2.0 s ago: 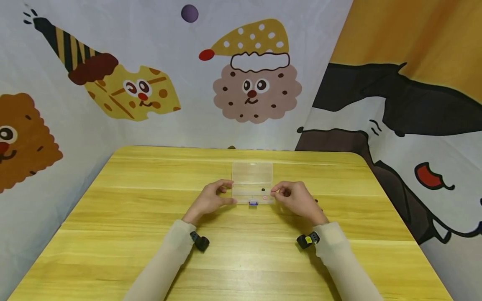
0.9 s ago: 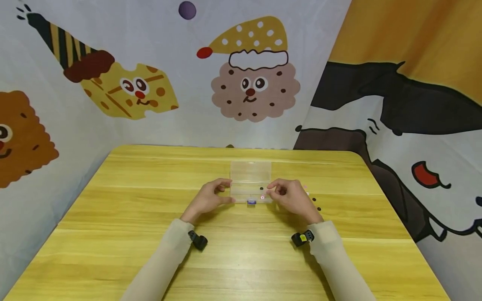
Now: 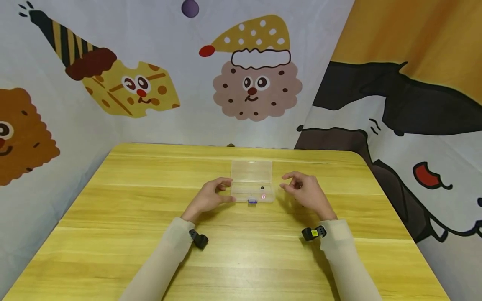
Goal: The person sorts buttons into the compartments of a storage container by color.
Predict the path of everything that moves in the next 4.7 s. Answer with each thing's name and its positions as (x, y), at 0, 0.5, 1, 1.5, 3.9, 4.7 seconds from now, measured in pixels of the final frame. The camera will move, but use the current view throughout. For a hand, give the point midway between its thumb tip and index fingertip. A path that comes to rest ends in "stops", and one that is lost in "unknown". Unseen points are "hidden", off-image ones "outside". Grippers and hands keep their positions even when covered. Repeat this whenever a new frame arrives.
right hand: (283, 183) (293, 181) (308, 184) (315, 191) (323, 209) (323, 207)

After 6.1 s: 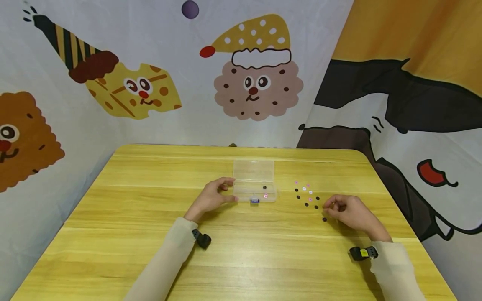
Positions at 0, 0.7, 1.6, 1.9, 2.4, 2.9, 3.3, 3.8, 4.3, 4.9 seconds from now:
black button: (325, 219) (324, 219) (323, 215) (322, 215) (322, 214) (320, 211) (318, 208) (314, 204) (309, 200) (300, 195)
right hand: (327, 211) (327, 220) (327, 218) (325, 217) (325, 216) (324, 214) (323, 211) (318, 206) (312, 202) (305, 198)

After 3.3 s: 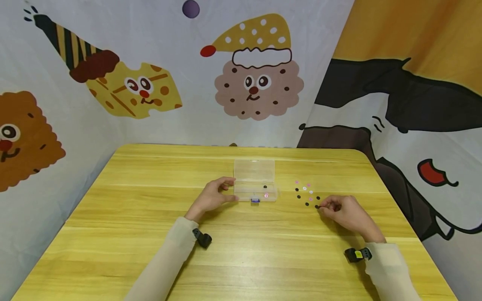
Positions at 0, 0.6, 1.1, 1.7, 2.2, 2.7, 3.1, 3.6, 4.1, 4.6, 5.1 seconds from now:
black button: (319, 207) (315, 203) (309, 199) (300, 195) (294, 192) (286, 189) (278, 186) (271, 183) (265, 181) (264, 180) (259, 186)
right hand: (323, 210) (319, 206) (313, 201) (305, 197) (298, 193) (289, 191) (281, 189) (274, 185) (268, 183) stops

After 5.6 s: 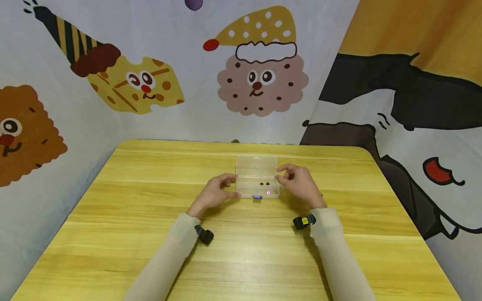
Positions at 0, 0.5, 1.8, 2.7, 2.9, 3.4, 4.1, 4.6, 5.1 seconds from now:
right hand: (278, 175) (285, 172) (309, 170) (320, 179) (321, 182) (322, 192) (324, 196) stops

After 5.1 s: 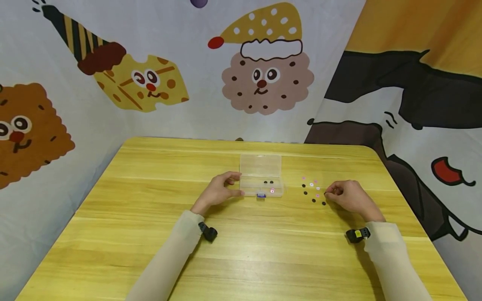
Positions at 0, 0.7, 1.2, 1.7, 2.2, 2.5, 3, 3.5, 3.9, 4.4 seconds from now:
black button: (325, 193) (323, 193) (317, 191) (312, 188) (307, 186) (302, 184) (295, 182) (288, 178) (285, 176) (279, 173)
right hand: (328, 196) (326, 194) (319, 193) (314, 190) (309, 188) (305, 186) (297, 184) (291, 181) (289, 178) (281, 175)

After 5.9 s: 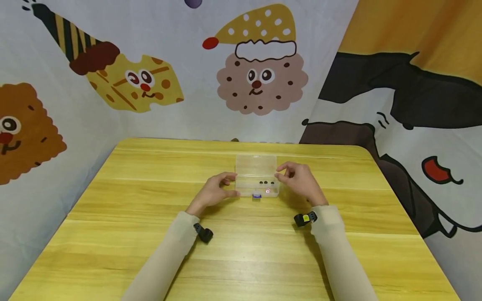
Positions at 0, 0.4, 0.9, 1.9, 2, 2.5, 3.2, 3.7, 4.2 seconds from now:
right hand: (277, 174) (283, 172) (291, 171) (315, 172) (316, 172) (320, 179) (316, 195) stops

